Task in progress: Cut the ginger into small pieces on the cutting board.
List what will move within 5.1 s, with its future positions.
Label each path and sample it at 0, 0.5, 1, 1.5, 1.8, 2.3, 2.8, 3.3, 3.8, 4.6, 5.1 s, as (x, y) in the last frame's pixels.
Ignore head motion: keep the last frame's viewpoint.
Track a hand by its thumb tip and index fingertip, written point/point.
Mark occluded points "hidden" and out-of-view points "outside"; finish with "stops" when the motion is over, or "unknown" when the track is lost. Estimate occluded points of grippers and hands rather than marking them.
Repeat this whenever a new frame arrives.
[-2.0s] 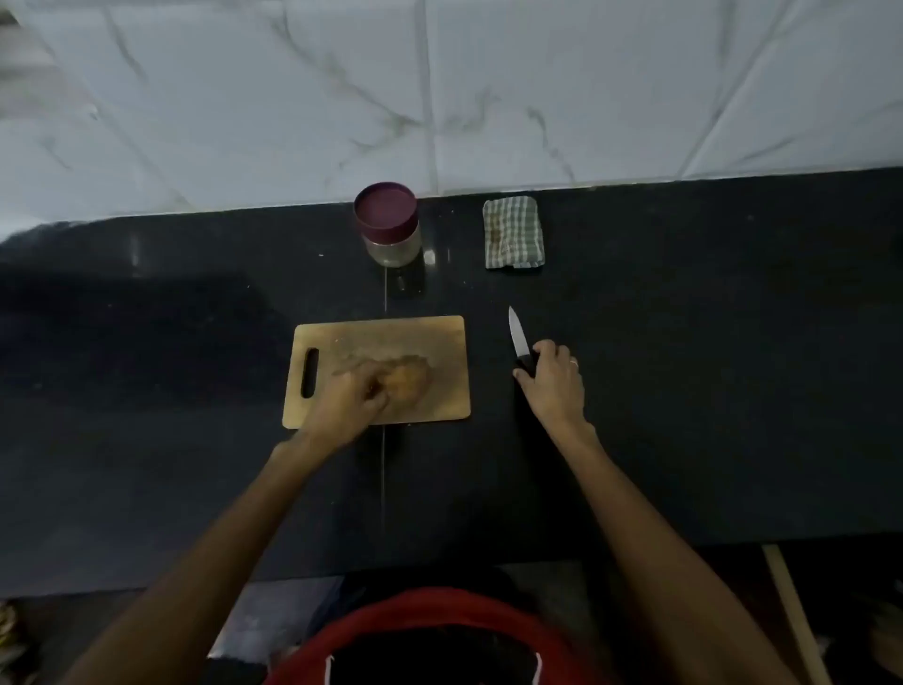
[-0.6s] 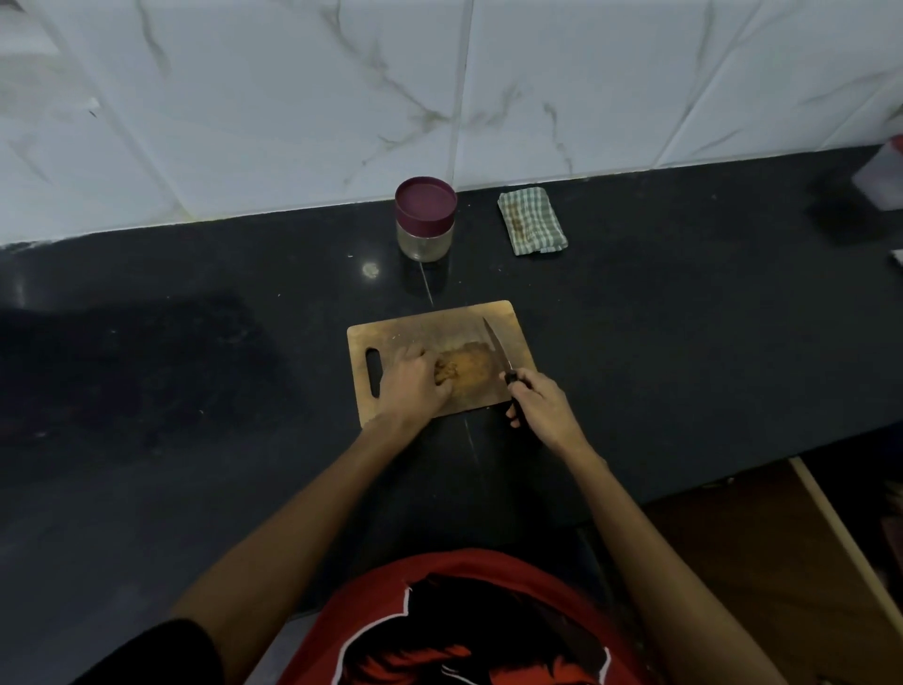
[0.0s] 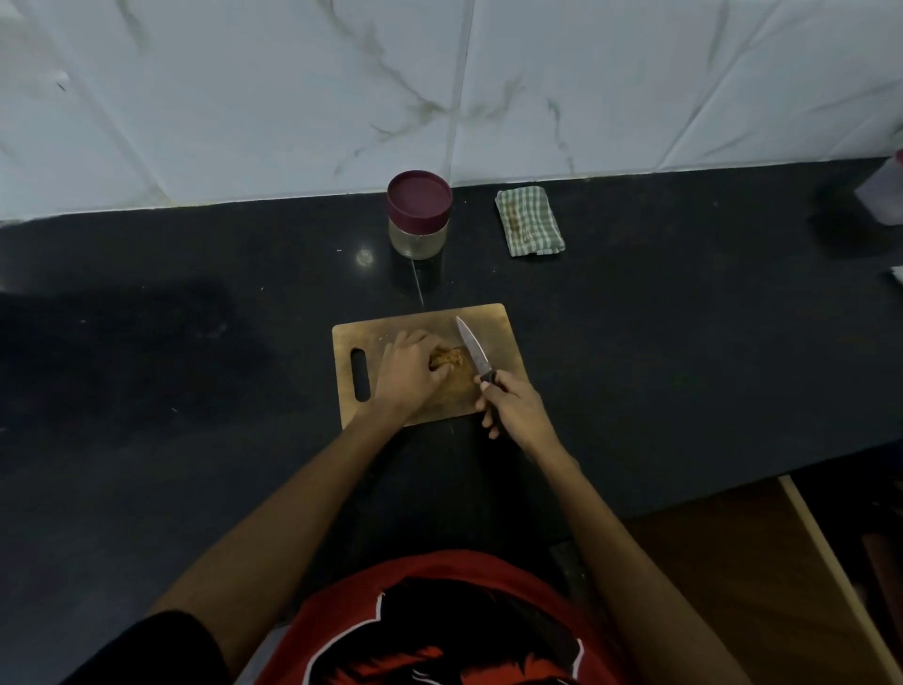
small knife with black handle: (483, 367) (481, 369) (478, 361) (475, 362) (471, 362) (467, 359) (465, 355) (476, 390) (492, 376) (480, 381) (476, 378)
right hand: (486, 382)/(473, 383) (489, 377)/(477, 382) (480, 372)/(474, 373) (475, 375)/(472, 377) (470, 378)/(469, 385) (467, 374)/(468, 379) (466, 371)/(466, 377) (477, 405)/(478, 409) (485, 388)/(484, 394) (477, 393)/(476, 407) (471, 391)/(472, 399)

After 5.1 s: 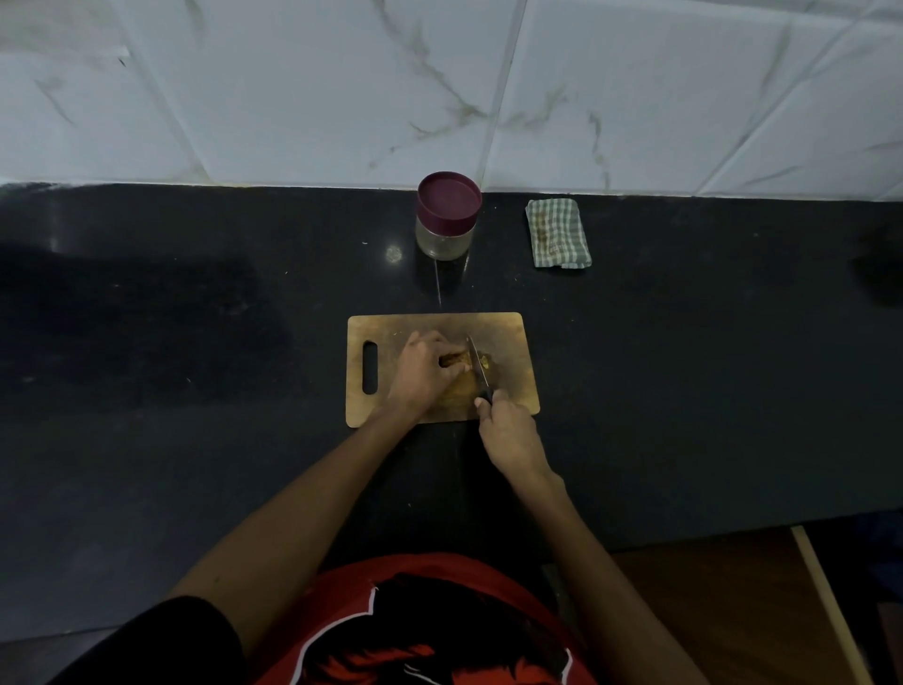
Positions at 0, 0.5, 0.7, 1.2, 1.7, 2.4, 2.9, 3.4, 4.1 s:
right hand: (477, 397)/(478, 405) (478, 395)/(478, 403) (477, 393)/(477, 403) (475, 392)/(478, 398) (473, 390)/(476, 396) (483, 417)/(485, 422) (485, 394)/(486, 404) (475, 397)/(478, 404) (472, 390)/(476, 395)

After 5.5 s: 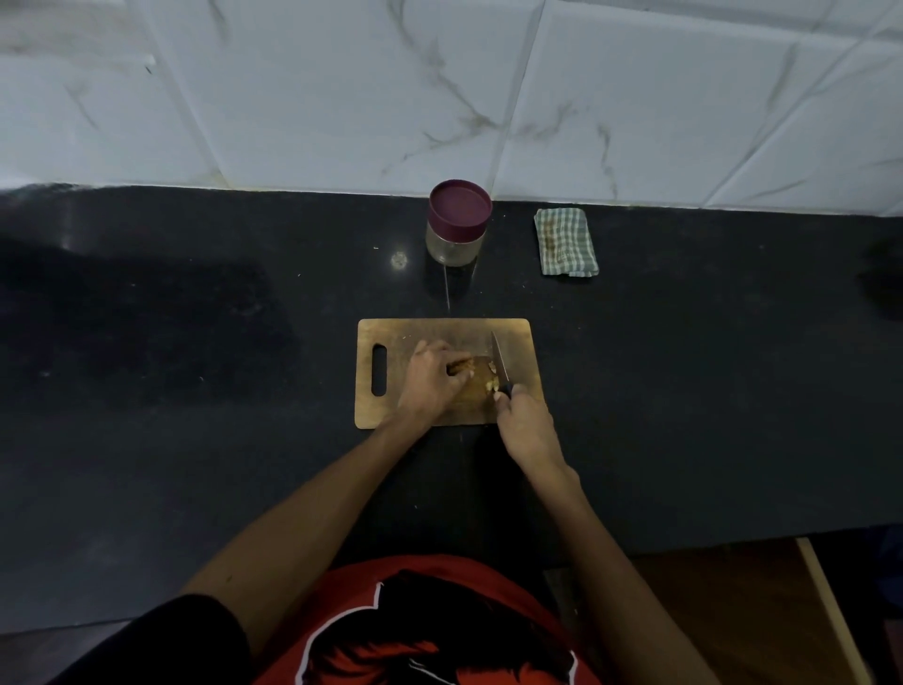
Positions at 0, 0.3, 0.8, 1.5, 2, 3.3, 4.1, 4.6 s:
small knife with black handle: (505, 377) (490, 386) (483, 386) (481, 381) (477, 370) (492, 395) (483, 386) (478, 381)
right hand: (497, 391)/(496, 399) (483, 401)/(484, 410) (478, 403)/(482, 408) (476, 405)/(479, 406) (475, 391)/(477, 389) (486, 408)/(484, 419) (476, 402)/(477, 409) (474, 399)/(479, 400)

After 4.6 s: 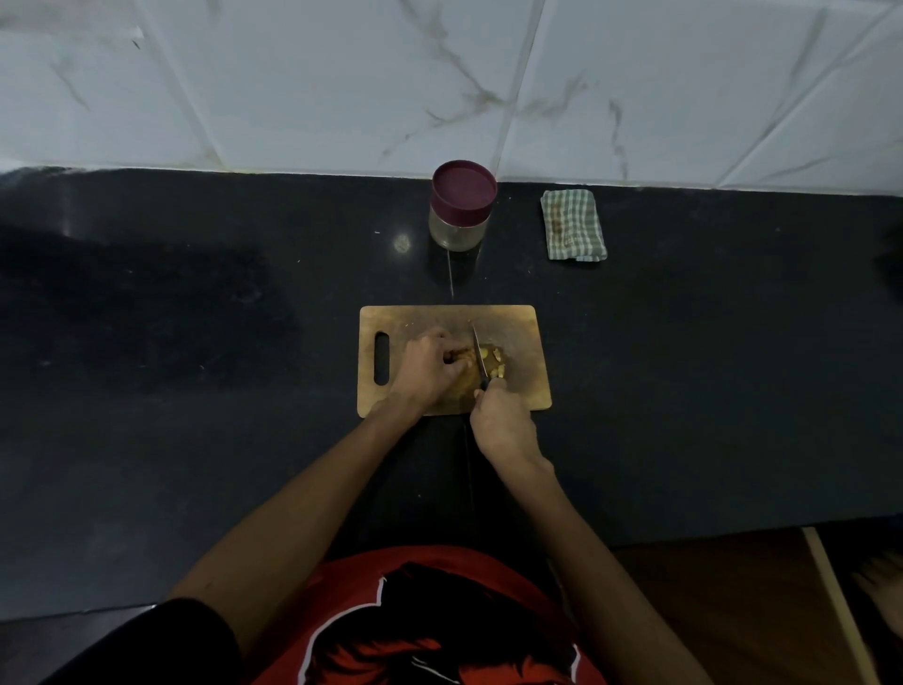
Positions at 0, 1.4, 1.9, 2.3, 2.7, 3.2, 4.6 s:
small knife with black handle: (483, 370) (478, 363) (489, 392) (504, 373) (485, 376) (483, 373) (477, 355)
right hand: (479, 388)/(483, 389) (477, 385)/(481, 381) (485, 409)/(488, 415) (496, 390)/(496, 398) (480, 392)/(482, 398) (478, 392)/(482, 394) (475, 374)/(480, 372)

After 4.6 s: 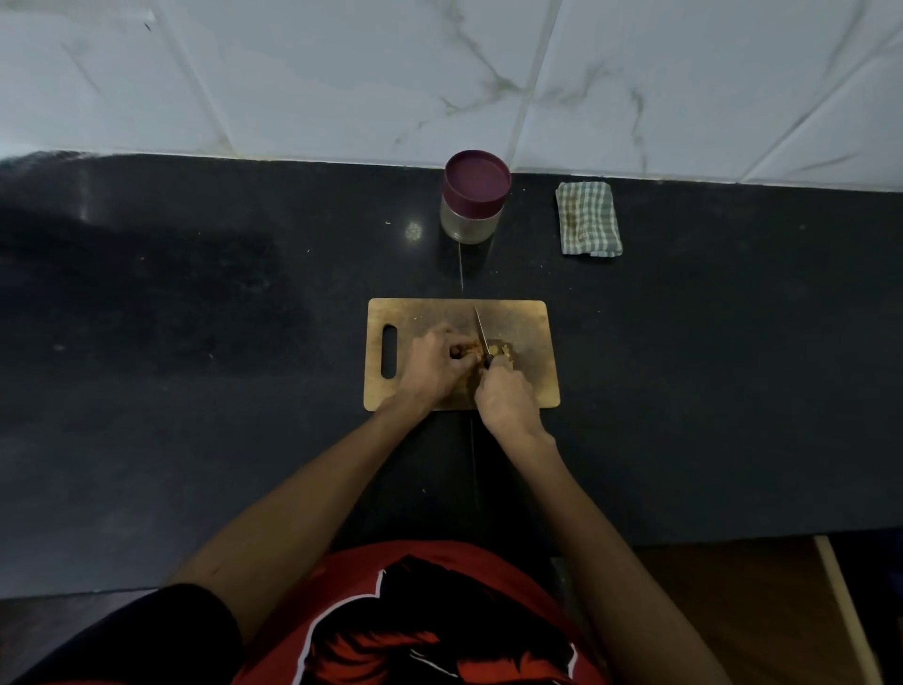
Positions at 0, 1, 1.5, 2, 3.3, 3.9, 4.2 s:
small knife with black handle: (485, 350) (494, 383) (496, 375) (491, 375) (486, 364) (490, 375) (489, 374)
right hand: (483, 370)/(488, 368) (491, 401)/(495, 408) (488, 391)/(491, 398) (486, 393)/(490, 397) (482, 385)/(488, 383) (486, 402)/(491, 395) (485, 395)/(491, 394)

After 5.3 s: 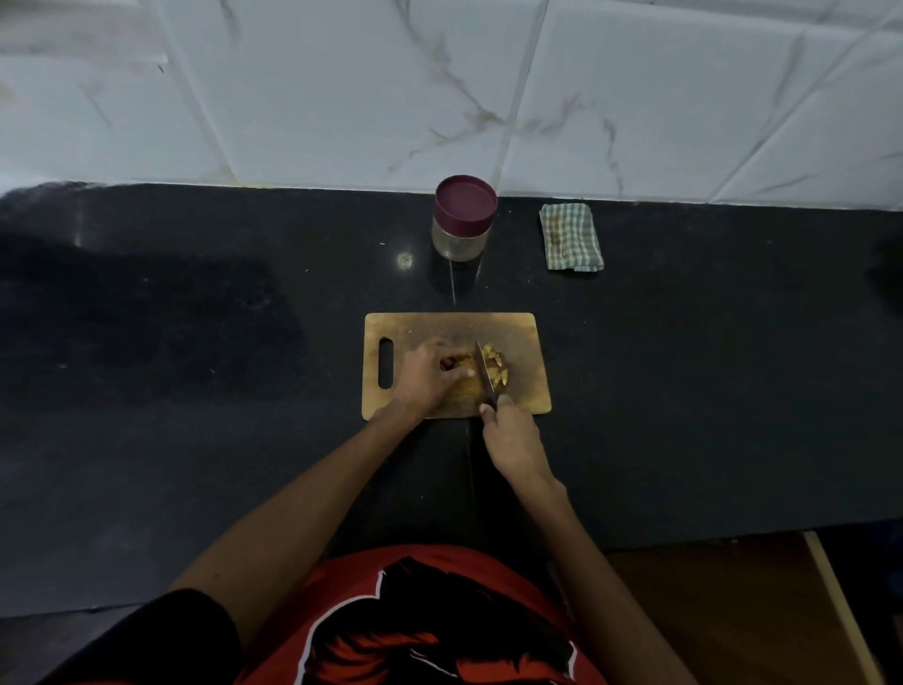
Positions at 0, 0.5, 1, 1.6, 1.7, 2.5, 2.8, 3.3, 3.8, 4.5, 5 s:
small knife with black handle: (488, 387) (484, 383) (482, 382) (479, 373) (477, 369) (481, 369) (478, 372) (478, 372) (474, 363) (474, 366) (487, 384)
right hand: (482, 402)/(483, 410) (479, 401)/(480, 409) (478, 400)/(483, 404) (475, 393)/(479, 390) (476, 392)/(479, 387) (475, 386)/(479, 389) (474, 390)/(479, 393) (477, 393)/(481, 397) (475, 384)/(477, 381) (475, 389)/(477, 384) (484, 401)/(487, 409)

